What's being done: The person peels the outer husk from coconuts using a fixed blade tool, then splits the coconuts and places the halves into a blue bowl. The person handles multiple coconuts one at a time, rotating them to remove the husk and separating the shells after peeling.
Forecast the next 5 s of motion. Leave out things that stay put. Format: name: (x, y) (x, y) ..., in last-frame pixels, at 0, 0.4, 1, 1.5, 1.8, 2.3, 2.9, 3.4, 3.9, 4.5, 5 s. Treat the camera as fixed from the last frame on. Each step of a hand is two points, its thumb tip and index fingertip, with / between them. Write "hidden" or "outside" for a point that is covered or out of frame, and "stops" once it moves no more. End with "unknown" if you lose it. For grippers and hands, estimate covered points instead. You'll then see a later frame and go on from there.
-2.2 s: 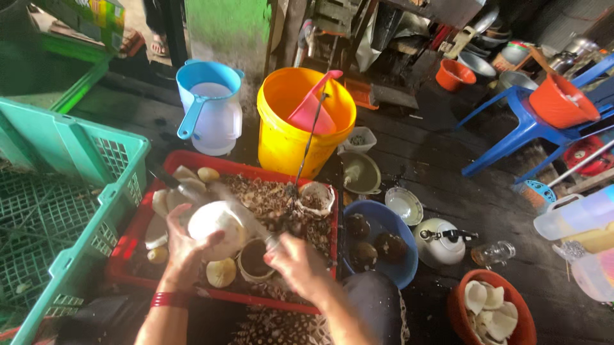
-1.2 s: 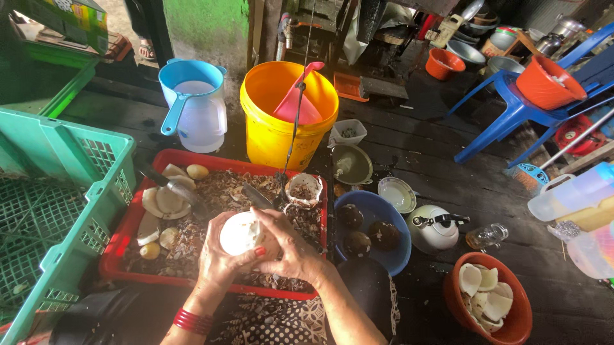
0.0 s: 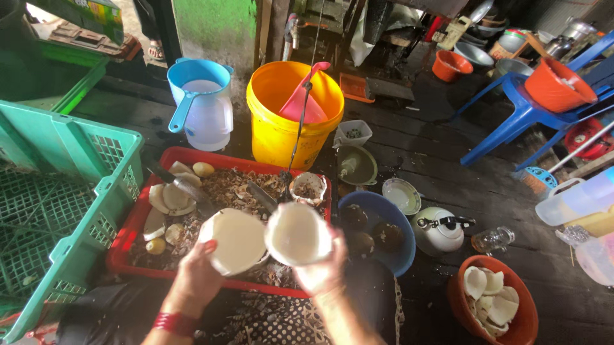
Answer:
white peeled coconut flesh: (267, 238) (259, 246) (272, 260) (259, 244) (278, 257) (358, 244) (379, 235) (398, 240) (412, 293) (410, 253) (383, 225)
left hand: (205, 236)/(229, 225) (228, 233)/(238, 218) (252, 275)/(256, 248) (255, 253)/(265, 226) (277, 250)/(277, 227) (355, 249)/(357, 224) (366, 234)/(360, 221) (382, 238)/(385, 230) (396, 272)/(399, 239) (245, 229)/(245, 210) (192, 245)/(191, 230)
right hand: (328, 234)/(297, 210) (275, 248)/(266, 231) (306, 268)/(293, 231) (393, 254)/(397, 253) (374, 273)/(382, 272) (370, 266)/(376, 260) (397, 225)/(399, 210) (415, 241)/(413, 237) (423, 301)/(410, 291) (419, 253)/(415, 246) (387, 218)/(383, 207)

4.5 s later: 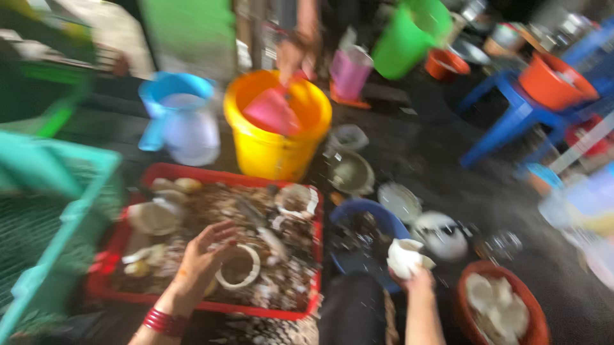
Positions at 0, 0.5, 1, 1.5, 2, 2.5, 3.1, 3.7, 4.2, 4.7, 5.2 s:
white peeled coconut flesh: (408, 259) (378, 233) (370, 236) (363, 239) (369, 244) (371, 241) (368, 239) (358, 237) (372, 237) (378, 239) (377, 241)
left hand: (235, 245)/(235, 225) (182, 264)/(182, 248) (184, 267)/(177, 251) (180, 265)/(174, 253) (180, 267)/(175, 253) (181, 264)/(175, 252) (184, 271)/(180, 253) (187, 267)/(182, 250) (193, 269)/(188, 253) (218, 279)/(217, 262) (216, 277)/(219, 260)
right hand: (417, 259)/(413, 251) (381, 225)/(377, 214) (324, 218)/(319, 214) (353, 218)/(346, 213) (366, 224)/(358, 217) (384, 230)/(370, 219) (373, 234)/(369, 225) (364, 237)/(360, 230) (382, 237)/(373, 229) (386, 241)/(379, 233) (386, 244)/(378, 236)

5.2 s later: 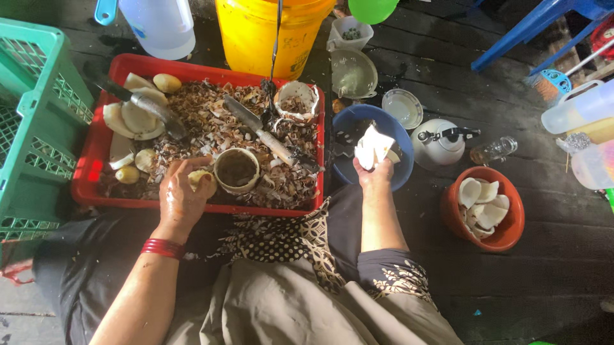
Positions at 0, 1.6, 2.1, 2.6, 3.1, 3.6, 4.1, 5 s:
white peeled coconut flesh: (375, 149) (359, 145) (358, 143) (364, 147) (364, 138) (365, 132) (366, 131) (369, 129)
left hand: (206, 176)/(208, 158) outside unknown
right hand: (385, 151)/(377, 144) (371, 149)/(363, 143) (366, 145)/(362, 143) (371, 151)/(364, 144) (374, 140)/(365, 135) (374, 133)/(366, 129) (376, 135)/(367, 129) (378, 136)/(372, 127)

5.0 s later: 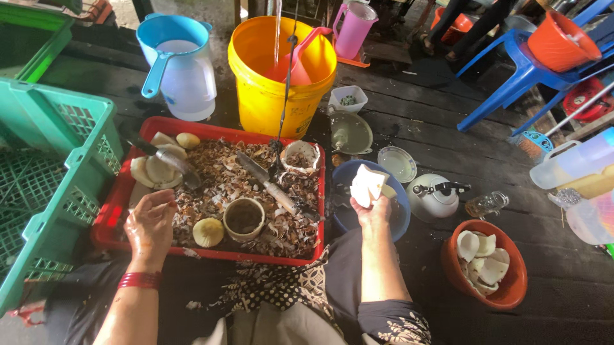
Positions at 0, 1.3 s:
white peeled coconut flesh: (370, 186) (218, 211)
left hand: (175, 204)/(170, 194) (214, 213)/(219, 200)
right hand: (379, 192)/(373, 184) (437, 103)/(435, 101)

